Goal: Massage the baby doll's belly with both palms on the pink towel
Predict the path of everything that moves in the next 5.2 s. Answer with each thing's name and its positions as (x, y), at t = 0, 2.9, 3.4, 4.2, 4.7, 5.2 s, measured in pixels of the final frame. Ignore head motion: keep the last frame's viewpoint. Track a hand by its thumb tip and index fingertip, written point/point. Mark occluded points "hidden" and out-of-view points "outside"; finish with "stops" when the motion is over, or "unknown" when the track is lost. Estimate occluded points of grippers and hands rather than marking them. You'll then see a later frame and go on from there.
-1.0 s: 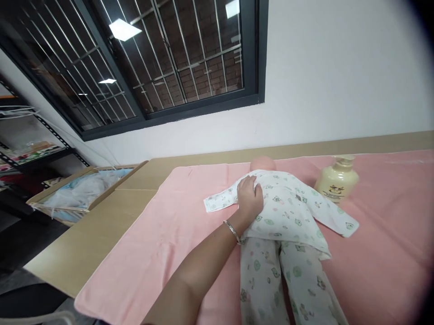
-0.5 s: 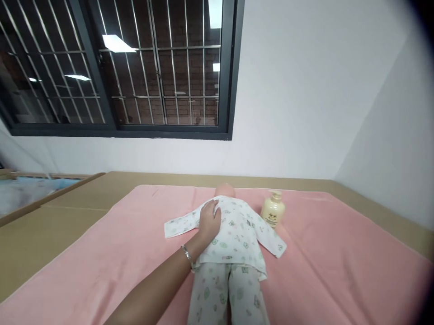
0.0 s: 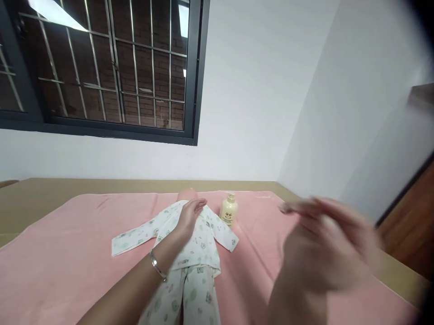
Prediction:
baby doll in white patterned pajamas: (190, 248) (190, 248) (190, 248) (190, 248) (181, 251) (178, 251)

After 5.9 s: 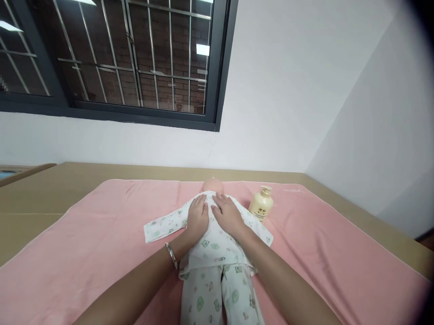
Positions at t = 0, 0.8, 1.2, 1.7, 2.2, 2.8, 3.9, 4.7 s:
right hand: (213, 207)/(211, 198) (216, 208)/(218, 199) (219, 206)/(218, 196) (216, 211)/(215, 209) (217, 207)/(216, 197) (217, 208)/(218, 201) (217, 208)/(218, 205) (218, 207)/(220, 198)

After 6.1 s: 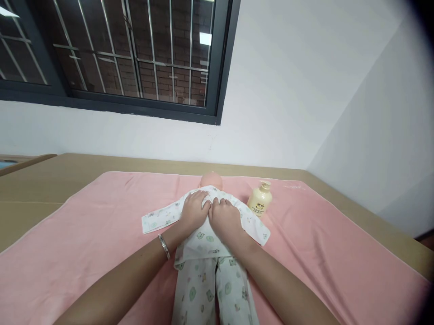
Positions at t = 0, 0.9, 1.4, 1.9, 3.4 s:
left hand: (207, 200)/(210, 194) (203, 200)/(199, 185) (203, 199)/(200, 185) (203, 198)/(201, 184) (210, 183)/(220, 184)
right hand: (214, 205)/(215, 203) (209, 202)/(208, 192) (208, 204)/(206, 193) (219, 201)/(217, 187) (252, 182)/(253, 175)

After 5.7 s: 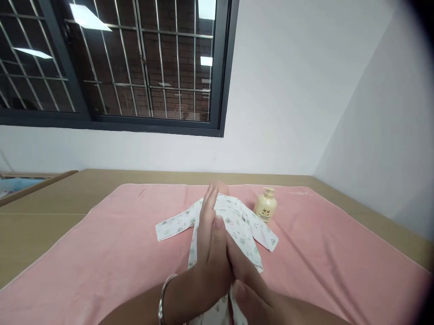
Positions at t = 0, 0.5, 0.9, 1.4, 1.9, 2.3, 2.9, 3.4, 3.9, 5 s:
right hand: (226, 291)/(218, 225) (277, 247)/(276, 197) (180, 303)/(193, 254) (232, 216)/(221, 199) (223, 207)/(224, 198) (224, 206)/(226, 198) (224, 210)/(217, 203) (223, 207)/(224, 200) stops

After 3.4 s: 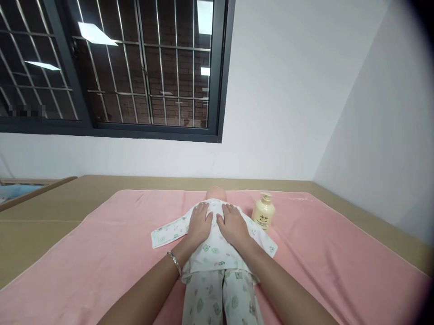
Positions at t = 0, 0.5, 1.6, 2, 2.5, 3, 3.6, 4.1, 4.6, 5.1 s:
left hand: (210, 212)/(210, 205) (211, 214)/(215, 212) (211, 214)/(214, 215) (212, 214)/(213, 209) (212, 214)/(212, 207) (211, 214)/(212, 212) (211, 215)/(215, 208) (212, 215)/(215, 216) (212, 215)/(213, 207) (212, 214)/(213, 207)

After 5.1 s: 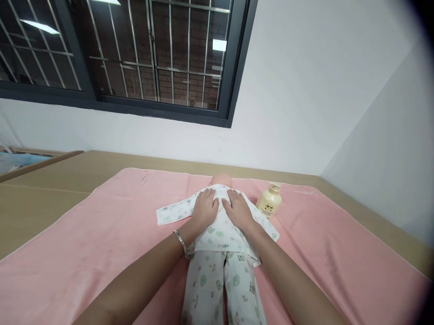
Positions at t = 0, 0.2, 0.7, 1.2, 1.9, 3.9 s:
baby doll in white patterned pajamas: (222, 234) (222, 234) (221, 233) (221, 231) (220, 231) (198, 261)
left hand: (216, 198)/(217, 191) (216, 198)/(216, 191) (215, 197)/(216, 190) (216, 200)/(215, 193) (210, 200)/(208, 191) (200, 164)/(240, 165)
right hand: (224, 199)/(226, 191) (224, 199)/(226, 190) (220, 209)/(224, 196) (223, 198)/(226, 187) (220, 200)/(219, 187) (203, 245)/(213, 196)

